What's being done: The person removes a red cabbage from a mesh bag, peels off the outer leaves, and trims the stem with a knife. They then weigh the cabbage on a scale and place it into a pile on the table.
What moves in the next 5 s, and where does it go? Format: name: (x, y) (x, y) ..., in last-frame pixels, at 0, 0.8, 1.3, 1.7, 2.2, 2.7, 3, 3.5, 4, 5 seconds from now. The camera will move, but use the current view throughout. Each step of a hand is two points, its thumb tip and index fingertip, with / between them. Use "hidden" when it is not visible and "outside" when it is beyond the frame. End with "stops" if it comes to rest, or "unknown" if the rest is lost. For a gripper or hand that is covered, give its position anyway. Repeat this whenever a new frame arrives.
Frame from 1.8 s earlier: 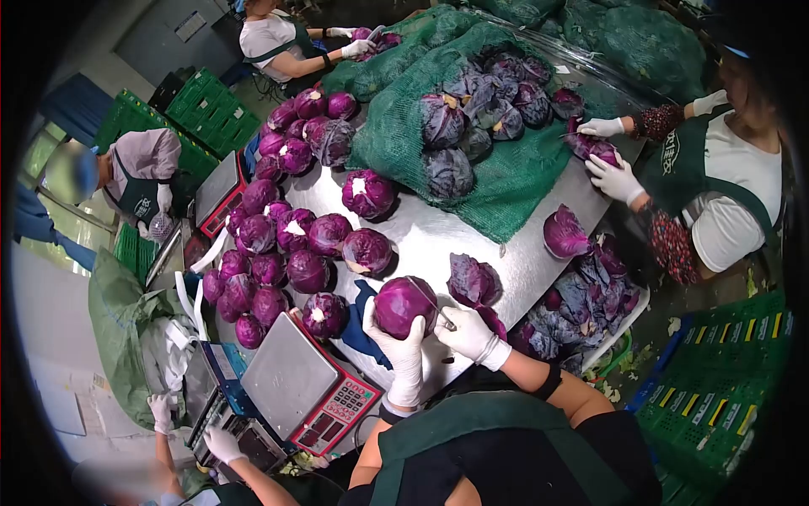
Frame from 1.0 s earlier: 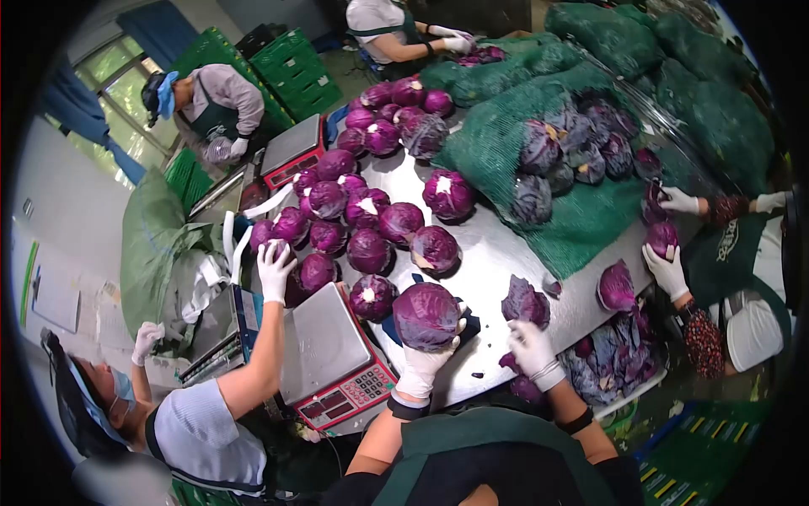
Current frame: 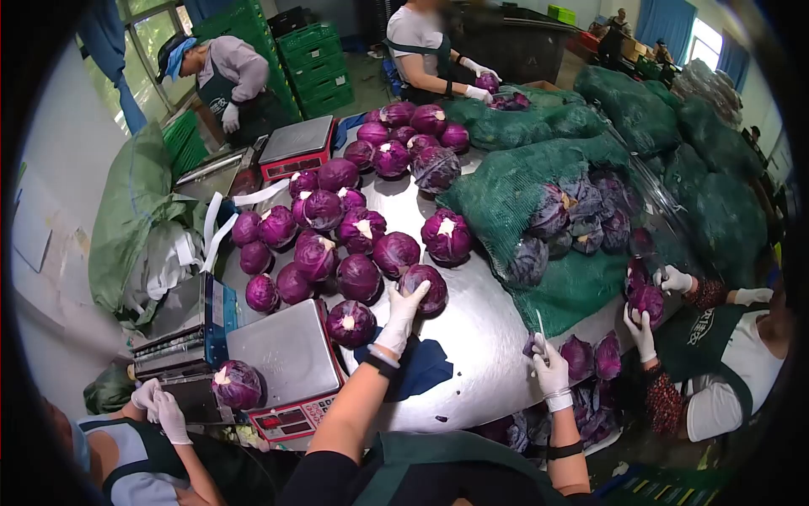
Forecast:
small knife: (541, 331) (540, 297) (563, 267) (548, 280) hidden hidden hidden (527, 414) (501, 406) (499, 393)
red cabbage: (422, 290) (272, 237) (274, 256) stops
red cabbage: (527, 259) (527, 259) (527, 259) (527, 262) (540, 352) (506, 400) (500, 414) (482, 409) (492, 405) (488, 402)
left hand: (424, 285)/(399, 278) (263, 243)/(283, 238) (525, 281)/(519, 256) (524, 270)/(503, 242) (522, 366)/(513, 331) (505, 409)/(503, 371) (491, 425)/(508, 393) (481, 427)/(463, 379) (491, 427)/(482, 379) (489, 413)/(471, 378)
right hand: (535, 358)/(540, 335) (530, 318)/(536, 299) (543, 266)/(554, 262) (537, 272)/(538, 273) (568, 365)/(574, 355) (546, 382)/(549, 378) (544, 389)/(548, 387) (524, 420)/(531, 406) (504, 430)/(506, 424) (499, 411)/(519, 392)

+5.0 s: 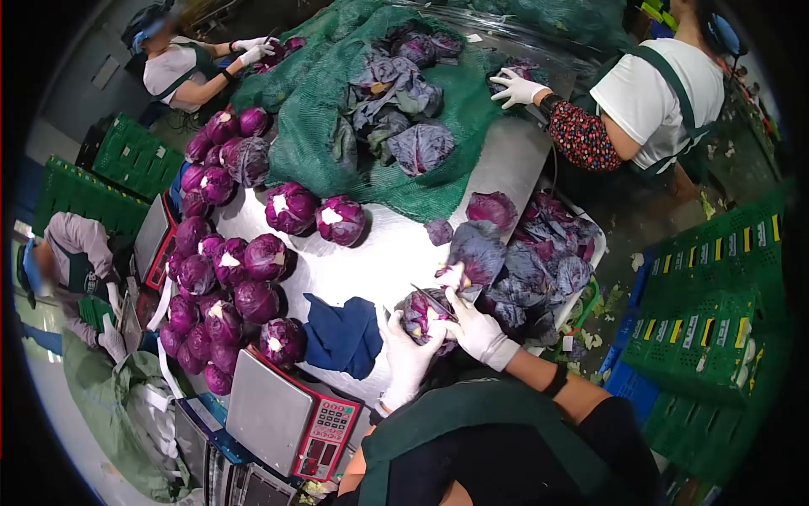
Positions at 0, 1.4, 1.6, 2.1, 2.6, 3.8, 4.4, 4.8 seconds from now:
small knife: (435, 302) (446, 248) (447, 245) (431, 272) (412, 300) (422, 274) hidden hidden
red cabbage: (426, 320) (395, 341) (395, 336) (400, 329) (417, 332) (412, 300) (408, 311) (418, 299)
left hand: (438, 328)/(394, 311) (400, 341)/(375, 322) (401, 337)/(360, 317) (409, 330)/(365, 321) (427, 345)/(399, 305) (414, 307)/(375, 290) (411, 328)/(381, 298) (428, 305)/(393, 284)
right hand: (450, 317)/(453, 286) (447, 273)/(442, 255) (459, 278)/(454, 262) (428, 292)/(430, 282) (435, 330)/(436, 304) (431, 294)/(427, 273) (459, 255)/(457, 256) (427, 291)/(424, 269)

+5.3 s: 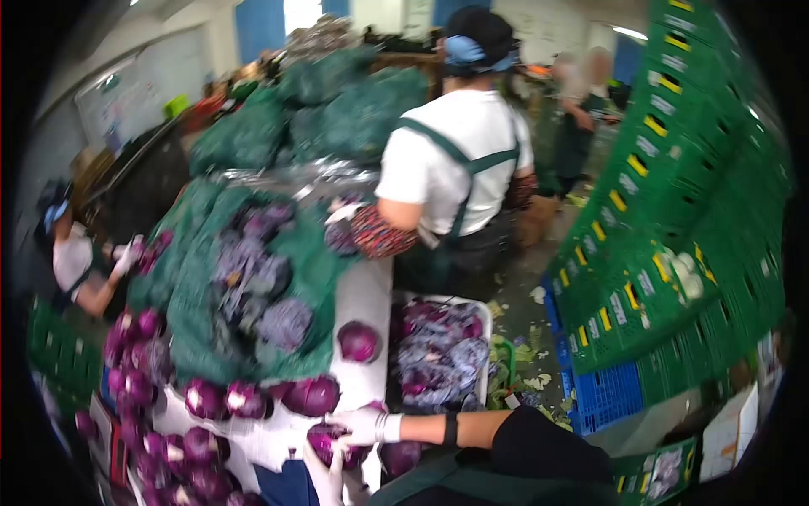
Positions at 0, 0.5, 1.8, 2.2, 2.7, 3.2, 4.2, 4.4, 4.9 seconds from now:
small knife: hidden hidden hidden (343, 420) (331, 435) hidden hidden hidden hidden
red cabbage: (334, 444) hidden (343, 442) (331, 447) (329, 450) (330, 452) (296, 471) (270, 485) outside
left hand: (346, 451)/(318, 433) (363, 441)/(333, 419) (340, 462)/(319, 438) (347, 457)/(299, 448) (339, 452)/(295, 446) (340, 454)/(296, 443) (266, 488)/(269, 467) outside/(246, 484) unknown
right hand: (343, 441)/(328, 417) (353, 416)/(343, 400) (353, 382)/(345, 380) (341, 427)/(329, 411) (343, 445)/(324, 428) (345, 436)/(328, 422) (359, 417)/(345, 404) (373, 381)/(361, 362) (394, 468)/(389, 469)

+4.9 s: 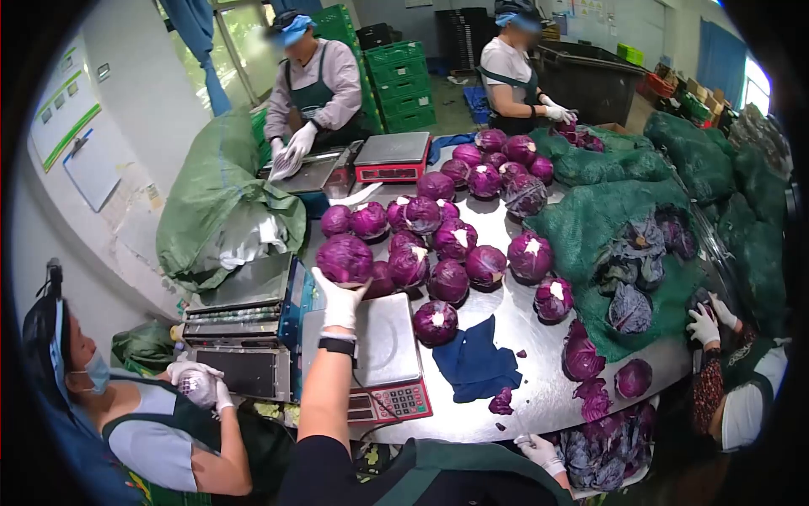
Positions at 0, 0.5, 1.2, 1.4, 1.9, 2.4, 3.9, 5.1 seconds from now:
small knife: hidden (576, 325) (583, 293) (567, 293) (515, 325) (466, 303) hidden (631, 360)
red cabbage: (344, 259) (367, 243) (367, 243) (367, 243) (367, 243) (367, 243) (367, 243) hidden
red cabbage: (435, 323) (435, 323) (442, 322) (452, 317) (375, 261) (430, 229) stops
red cabbage: (552, 299) (552, 299) (552, 299) (553, 300) (502, 294) (481, 260) (486, 264) (486, 264)
red cabbage: (629, 310) (629, 310) (629, 310) (629, 310) (629, 310) (629, 310) (545, 389) (526, 406)
loose cabbage leaf: (582, 354) (580, 351) (594, 369) (598, 374) (598, 374) (598, 374) hidden hidden
left hand: (313, 267)/(338, 261) (422, 291)/(420, 267) (457, 341)/(446, 301) (467, 328)/(444, 294) (347, 245)/(369, 248) (351, 239)/(370, 236) (537, 409)/(538, 364) (531, 422)/(520, 378)
right hand: (520, 445)/(516, 440) (568, 378)/(582, 352) (565, 316)/(586, 295) (546, 310)/(575, 291) (510, 302)/(514, 286) (461, 281)/(466, 269) (548, 408)/(571, 372) (608, 382)/(612, 373)

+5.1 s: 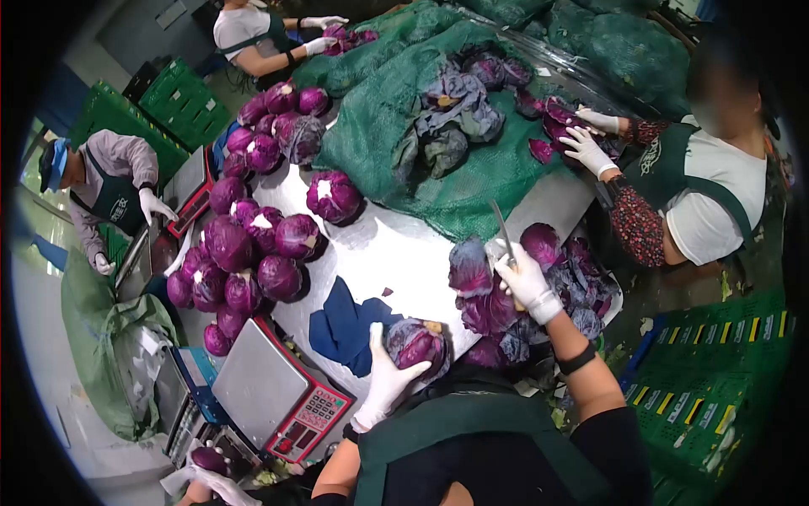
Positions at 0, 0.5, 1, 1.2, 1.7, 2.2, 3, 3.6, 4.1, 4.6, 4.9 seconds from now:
small knife: (503, 235) (441, 324) (460, 324) (450, 322) (378, 328) hidden hidden (417, 264) (427, 287) (439, 313) (513, 261)
red cabbage: (416, 350) (421, 338) (431, 338) (405, 353) (383, 370) (376, 378) (398, 321) (410, 331) (402, 349) (418, 344) (400, 354)
left hand: (429, 366)/(389, 330) (434, 348)/(391, 319) (442, 349)/(401, 316) (406, 372)/(377, 337) (373, 371)/(364, 357) (360, 376)/(360, 363) (417, 350)/(384, 322) (413, 330)/(397, 308) (398, 354)/(376, 326) (423, 358)/(389, 327) (403, 367)/(371, 338)
right hand: (489, 276)/(490, 261) (457, 344)/(459, 342) (466, 341)/(466, 336) (464, 340)/(463, 332) (389, 351)/(387, 335) (484, 266)/(480, 265) (414, 311)/(408, 295) (414, 282)/(412, 271) (514, 270)/(522, 254) (442, 321)/(443, 310) (506, 278)/(507, 268)

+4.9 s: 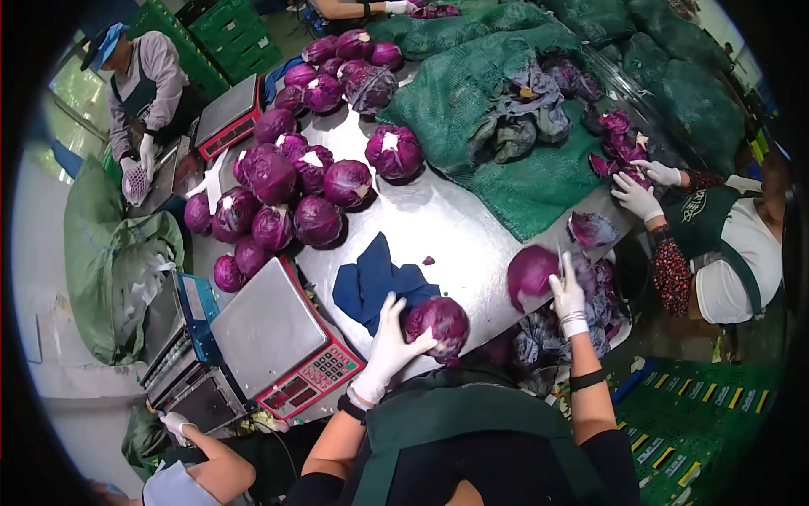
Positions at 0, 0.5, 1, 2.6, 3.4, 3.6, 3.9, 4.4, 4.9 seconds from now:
small knife: (560, 262) (448, 288) (448, 302) hidden (532, 273) (505, 275) (503, 309) (504, 275) (543, 127)
red cabbage: (436, 326) (447, 313) (446, 315) (368, 303) (202, 238) (190, 235) stops
red cabbage: hidden hidden hidden hidden hidden hidden (624, 187) (624, 187) (358, 152)
left hand: (435, 341)/(407, 305) (457, 316)/(423, 288) (456, 323)/(425, 290) (338, 307)/(372, 281) (212, 232)/(191, 240) (288, 232)/(253, 200) (281, 229)/(260, 193) (435, 246)/(422, 184) (343, 190)/(311, 169)
right hand: (550, 276)/(551, 267) (467, 308)/(471, 294) (459, 317)/(467, 285) (497, 291)/(491, 274) (521, 304)/(517, 292) (496, 305)/(493, 296) (497, 315)/(493, 305) (510, 284)/(502, 272) (528, 148)/(542, 136)

